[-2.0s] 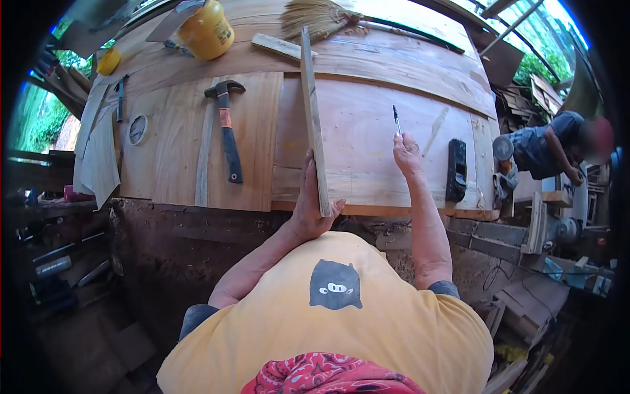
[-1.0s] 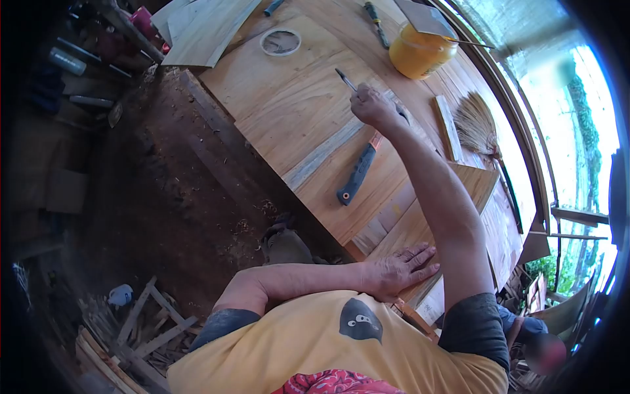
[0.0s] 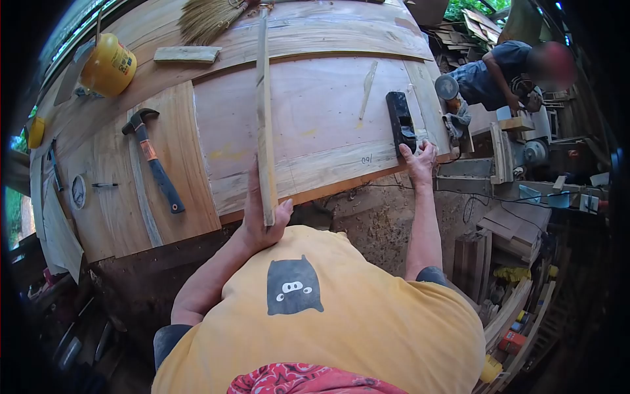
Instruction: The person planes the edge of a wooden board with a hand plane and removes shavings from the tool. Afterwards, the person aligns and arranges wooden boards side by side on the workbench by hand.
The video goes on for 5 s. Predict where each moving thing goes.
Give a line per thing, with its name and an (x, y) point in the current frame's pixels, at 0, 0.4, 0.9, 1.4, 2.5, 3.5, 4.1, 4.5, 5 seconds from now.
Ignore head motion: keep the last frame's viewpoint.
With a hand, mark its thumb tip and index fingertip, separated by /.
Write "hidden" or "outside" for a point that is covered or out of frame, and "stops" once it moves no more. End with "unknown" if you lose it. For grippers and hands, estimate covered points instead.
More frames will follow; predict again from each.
rectangular wooden board: (265, 113) (288, 114) (288, 122) (283, 125) (279, 130) (287, 109) (283, 108) (288, 107) (284, 117)
black hand plane: (402, 126) (397, 123) (384, 144) (324, 205) (316, 219) (280, 8) (272, 9) outside (282, 39)
left hand: (285, 210)/(257, 159) (328, 196)/(292, 145) (328, 196)/(291, 148) (337, 207)/(302, 150) (329, 204)/(300, 145) (328, 200)/(296, 149) (325, 203)/(294, 152) (333, 212)/(303, 157) (329, 196)/(297, 152)
right hand: (399, 146)/(424, 139) (386, 134)/(411, 134) (386, 156)/(387, 158) (314, 241)/(345, 221) (315, 257)/(337, 235) (263, 19)/(292, 12) (258, 18)/(284, 17) outside/(276, 2) (269, 55)/(306, 49)

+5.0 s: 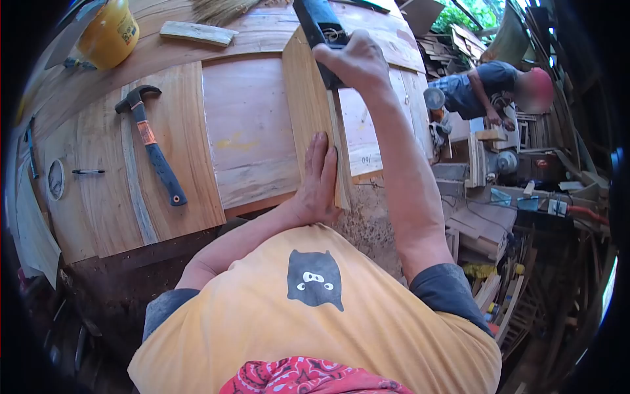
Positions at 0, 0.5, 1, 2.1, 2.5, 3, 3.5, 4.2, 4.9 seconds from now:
rectangular wooden board: (315, 113) (314, 116) (315, 127) (321, 125) (313, 120) (315, 120) (323, 119) (319, 115) (311, 110)
black hand plane: (325, 37) (353, 191) (354, 205) (347, 86) (349, 190) (351, 191) (351, 92) (336, 67) (329, 83)
left hand: (348, 192)/(331, 148) (350, 201)/(343, 147) (350, 199)/(338, 145) (344, 193)/(329, 148) (338, 161)/(349, 151) (354, 202)/(351, 159) (347, 194)/(333, 147) stops
right hand: (320, 52)/(347, 53) (351, 223)/(373, 208) (350, 234)/(373, 215) (335, 78)/(349, 83) (347, 227)/(373, 210) (350, 226)/(373, 210) (341, 114)/(367, 96) (330, 88)/(351, 93) (332, 110)/(356, 98)

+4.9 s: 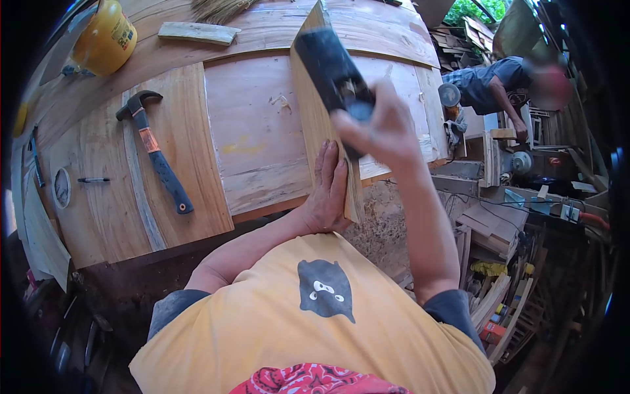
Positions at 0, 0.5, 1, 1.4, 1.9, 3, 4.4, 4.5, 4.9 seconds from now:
rectangular wooden board: (320, 113) (320, 119) (328, 111) (317, 107) (321, 106) (332, 114) (345, 117) (346, 116) (323, 160)
black hand plane: (338, 87) (329, 36) (341, 13) (346, 110) (339, 89) (317, 0) (385, 174) stops
left hand: (357, 201)/(344, 159) (352, 198)/(332, 157) (359, 197)/(338, 158) (360, 202)/(349, 155) (362, 202)/(345, 153) (362, 208)/(354, 163) (349, 219)/(354, 154) (343, 201)/(332, 135) (234, 104)/(234, 81)
right hand: (341, 118)/(368, 103) (318, 45)/(338, 54) (321, 10)/(338, 25) (346, 139)/(373, 120) (342, 121)/(371, 107) (305, 18)/(332, 12) (360, 117)/(357, 116) (353, 119)/(353, 110) (373, 183)/(347, 153)

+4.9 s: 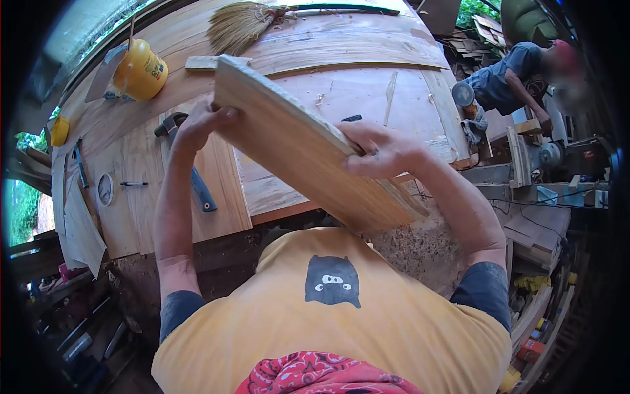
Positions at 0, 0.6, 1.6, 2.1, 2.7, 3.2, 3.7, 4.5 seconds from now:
rectangular wooden board: (310, 153) (272, 121) (326, 131) (320, 132) (317, 133) (318, 135) (321, 132) (319, 125)
black hand plane: (354, 122) (354, 122) (361, 151) (357, 202) (322, 156) (320, 148) (319, 142) (305, 105)
left hand: (234, 113)/(240, 98) (266, 192)/(253, 167) (353, 195)/(328, 155) (359, 199)/(336, 157) (358, 196)/(335, 157) (354, 200)/(330, 156) (359, 199)/(337, 156) (358, 198)/(331, 155)
right hand: (350, 164)/(330, 144) (291, 77)/(287, 66) (356, 165)/(377, 156) (358, 230)/(384, 213) (336, 167)/(369, 152) (330, 128)/(361, 128) (330, 147)/(367, 132) (319, 84)/(345, 84)

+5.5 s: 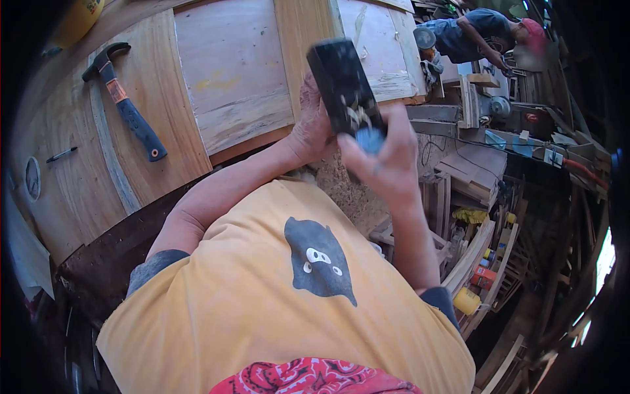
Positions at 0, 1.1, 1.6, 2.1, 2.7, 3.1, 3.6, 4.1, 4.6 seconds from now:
black hand plane: (348, 102) (364, 55) (339, 1) (344, 62) (347, 28) outside outside outside outside
left hand: (352, 115)/(338, 79) (344, 127)/(330, 75) (343, 125)/(322, 73) (344, 128)/(332, 74) (345, 130)/(329, 74) (341, 127)/(332, 71) (342, 129)/(330, 77) (345, 129)/(334, 75) (345, 124)/(327, 68)
right hand: (344, 139)/(377, 119) (352, 73)/(383, 66) (332, 20)/(362, 11) (342, 92)/(374, 79) (347, 49)/(375, 43) outside outside outside outside

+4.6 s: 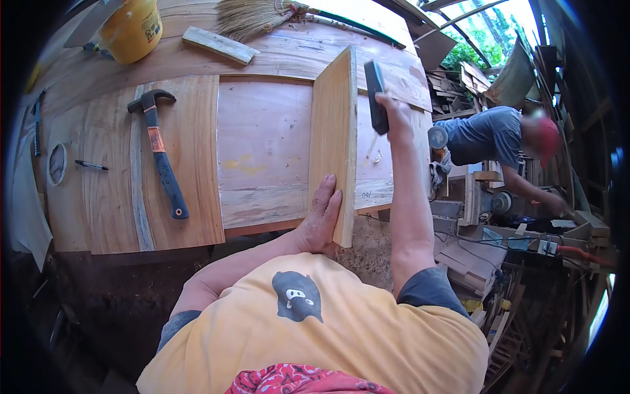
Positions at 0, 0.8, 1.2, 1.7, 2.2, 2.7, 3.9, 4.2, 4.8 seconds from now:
rectangular wooden board: (335, 143) (276, 155) (278, 154) (276, 167) (275, 184) (331, 138) (381, 176) (299, 168) (263, 170)
black hand plane: (376, 97) (403, 174) (403, 174) (411, 188) stops
left hand: (346, 231)/(338, 185) (271, 220)/(277, 212) (276, 225)/(269, 205) (261, 241)/(253, 223) (219, 224)/(207, 198) (259, 197)/(240, 175) (348, 169)/(343, 156) (280, 195)/(257, 173) (287, 249)/(285, 211)
right hand: (379, 92)/(379, 102) (399, 174)/(403, 179) (397, 179)/(417, 182) (356, 168)/(386, 147) (297, 177)/(330, 141) (366, 120)/(357, 129) (414, 184)/(398, 179) (331, 155)/(323, 161) (291, 158)/(308, 154)

